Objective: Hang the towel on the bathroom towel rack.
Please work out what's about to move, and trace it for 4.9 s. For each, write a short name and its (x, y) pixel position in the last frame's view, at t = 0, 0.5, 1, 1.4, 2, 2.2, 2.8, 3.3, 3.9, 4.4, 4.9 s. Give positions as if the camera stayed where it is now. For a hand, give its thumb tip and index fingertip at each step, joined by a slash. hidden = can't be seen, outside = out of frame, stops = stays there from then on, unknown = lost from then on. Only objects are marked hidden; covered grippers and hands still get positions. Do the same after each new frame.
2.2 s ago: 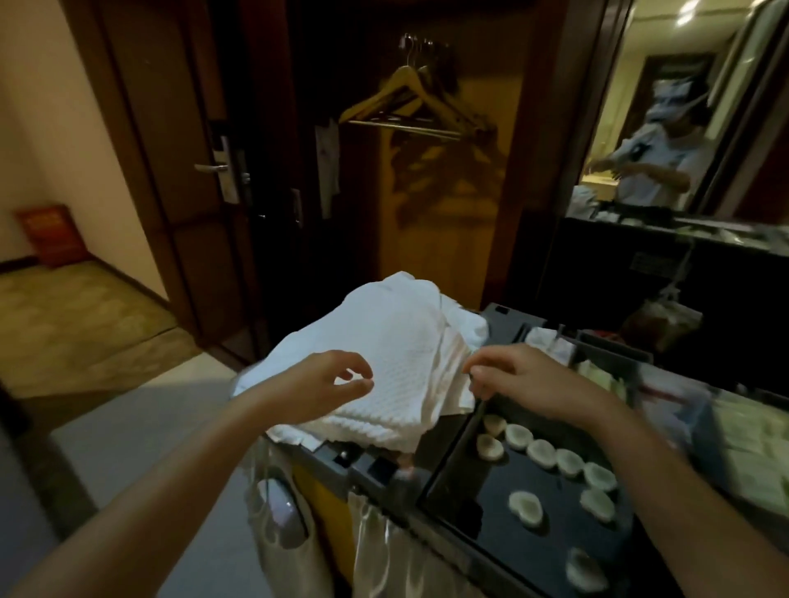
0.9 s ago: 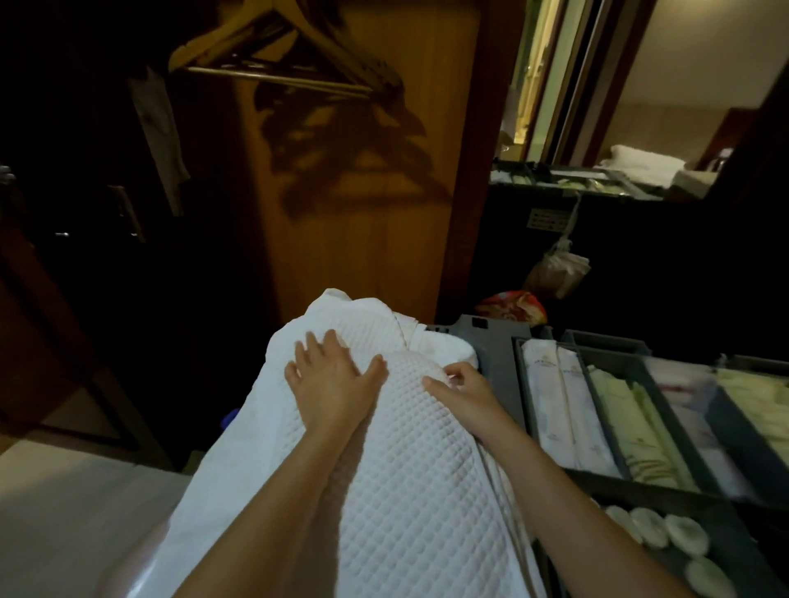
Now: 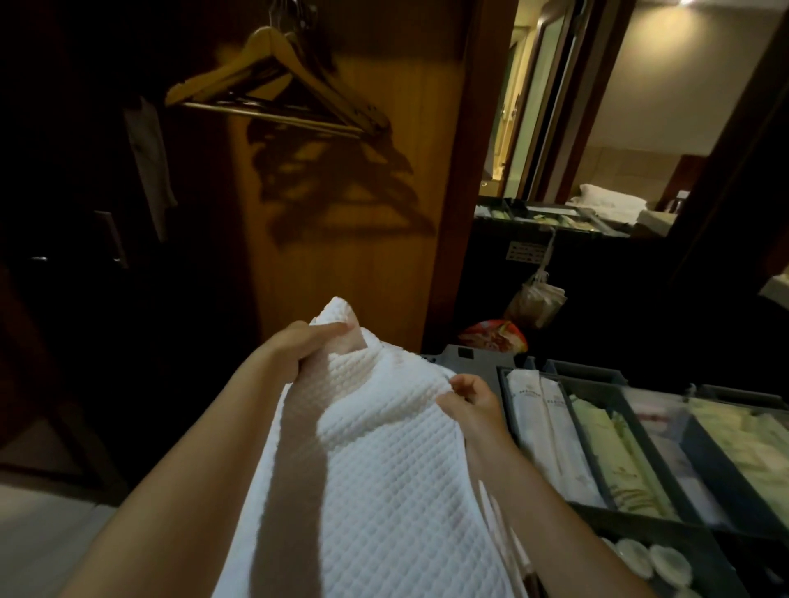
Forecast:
white quilted towel: (376, 469) (373, 440) (477, 492) outside hidden hidden hidden hidden hidden hidden hidden
left hand: (355, 326)/(331, 342) (334, 265)/(330, 259) (490, 295)/(451, 275) unknown
right hand: (436, 397)/(444, 388) (455, 342)/(433, 339) (511, 310)/(467, 294) (484, 509)/(502, 531) unknown

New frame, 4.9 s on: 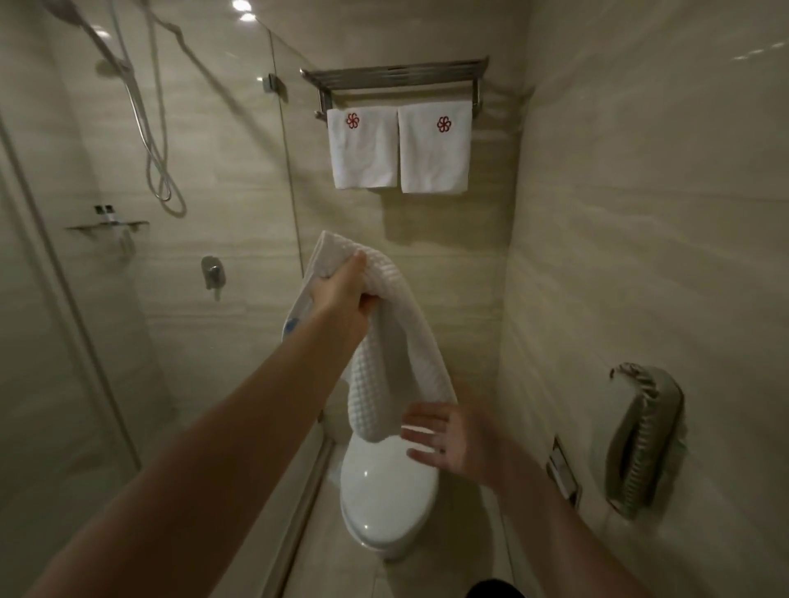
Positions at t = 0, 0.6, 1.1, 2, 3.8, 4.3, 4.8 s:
white quilted towel: (388, 345) (402, 304) (392, 238) (408, 193) (403, 32) (402, 43) (400, 53)
left hand: (366, 253)/(360, 269) (338, 249)/(339, 252) (344, 213)/(347, 217) (379, 175)/(387, 177) unknown
right hand: (440, 386)/(407, 413) (450, 269)/(434, 283) (425, 199)/(416, 214) (427, 166)/(421, 173) (414, 39)/(433, 14) unknown

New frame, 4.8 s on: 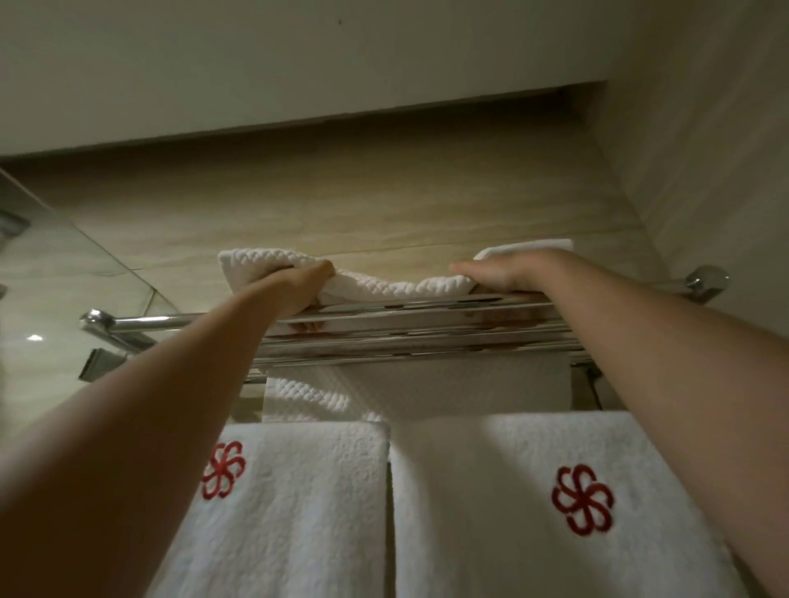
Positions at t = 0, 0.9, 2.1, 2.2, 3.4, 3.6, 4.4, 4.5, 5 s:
white quilted towel: (401, 293) (415, 298) (398, 291) (401, 288) (379, 299) (380, 299) (373, 297) stops
left hand: (329, 265)/(311, 285) (415, 344)/(391, 275) (419, 293)/(391, 285) (419, 295)/(390, 284) (315, 335)/(292, 289) (313, 335)/(288, 289) (300, 334)/(279, 288) (297, 334)/(277, 288) (288, 335)/(270, 288)
right hand: (448, 265)/(468, 283) (468, 281)/(481, 313) (441, 366)/(459, 330) (430, 365)/(449, 334) (342, 395)/(351, 393) (340, 398)/(343, 363) (310, 390)/(326, 359) (299, 400)/(313, 364) (283, 389)/(298, 364)

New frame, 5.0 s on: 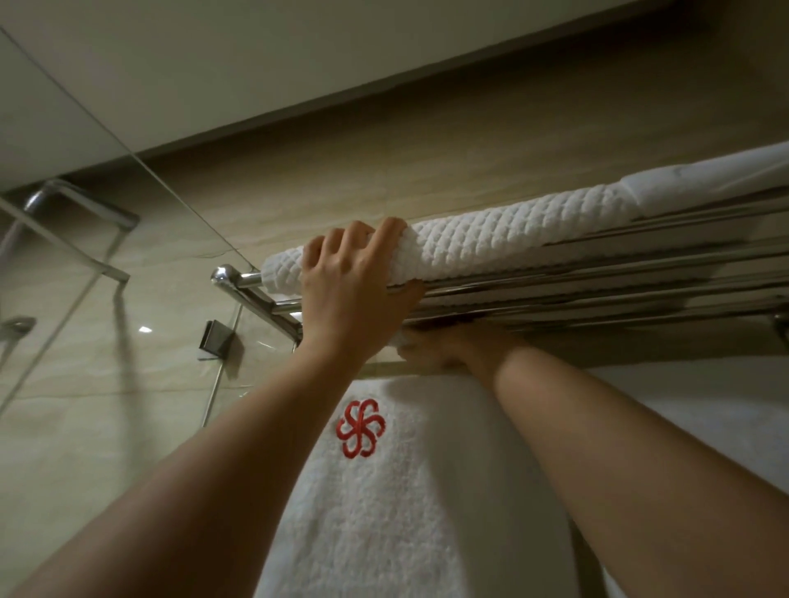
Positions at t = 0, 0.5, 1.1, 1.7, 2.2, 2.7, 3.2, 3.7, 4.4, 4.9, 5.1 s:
white quilted towel: (499, 237) (492, 233) (490, 234) (568, 200) (576, 209) (560, 169) (560, 169) (560, 169) hidden hidden hidden
left hand: (418, 281)/(394, 231) (413, 279)/(389, 232) (404, 273)/(391, 232) (510, 234)/(468, 213) (511, 251)/(460, 218) outside unknown
right hand: (397, 352)/(404, 328) (391, 354)/(395, 332) (497, 303)/(481, 299) (645, 199)/(644, 194) (673, 234)/(662, 178) outside unknown

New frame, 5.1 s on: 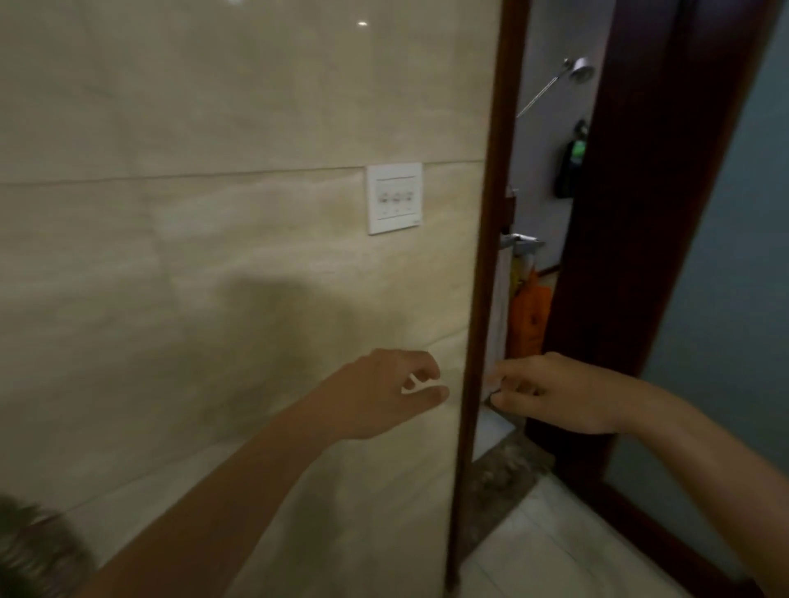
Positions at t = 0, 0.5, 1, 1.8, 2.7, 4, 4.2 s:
white quilted towel: hidden hidden hidden (350, 258) (350, 258) (337, 277) (334, 276)
left hand: (449, 386)/(442, 382) (633, 349)/(621, 353) (637, 314)/(629, 318) (547, 245)/(543, 246) (403, 248)/(400, 252) (312, 252)/(291, 255) (296, 250)/(284, 262)
right hand: (484, 394)/(473, 386) (666, 358)/(650, 355) (674, 319)/(663, 320) (562, 242)/(557, 246) (429, 237)/(426, 240) (335, 246)/(337, 249) (333, 243)/(333, 243)

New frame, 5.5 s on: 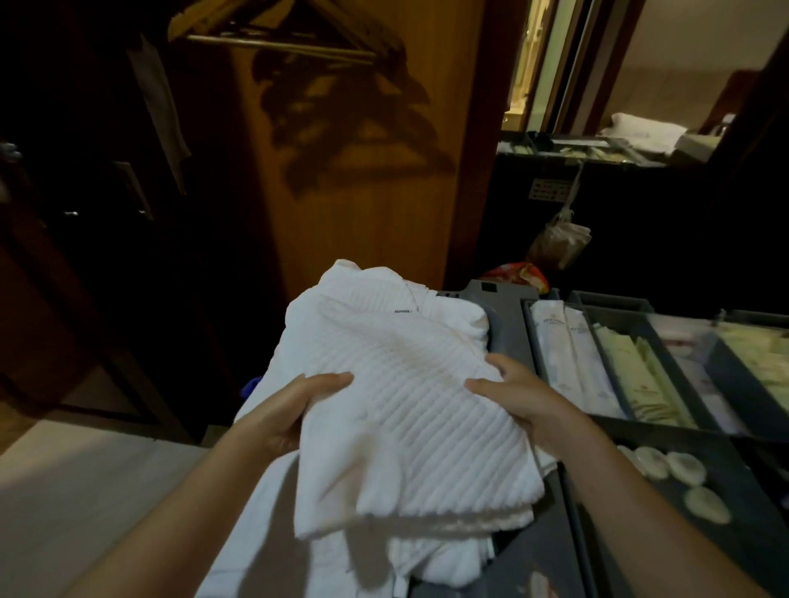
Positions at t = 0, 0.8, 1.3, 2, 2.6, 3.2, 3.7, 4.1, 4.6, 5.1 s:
white quilted towel: (413, 425) (415, 305) (470, 309) (526, 304) outside hidden hidden hidden hidden hidden
left hand: (358, 386)/(366, 383) (484, 285)/(475, 292) (478, 303)/(482, 300) (462, 308)/(457, 296) unknown
right hand: (462, 374)/(484, 353) (520, 331)/(489, 392) (549, 300)/(520, 311) (641, 289)/(621, 284) (606, 464)/(515, 408) unknown

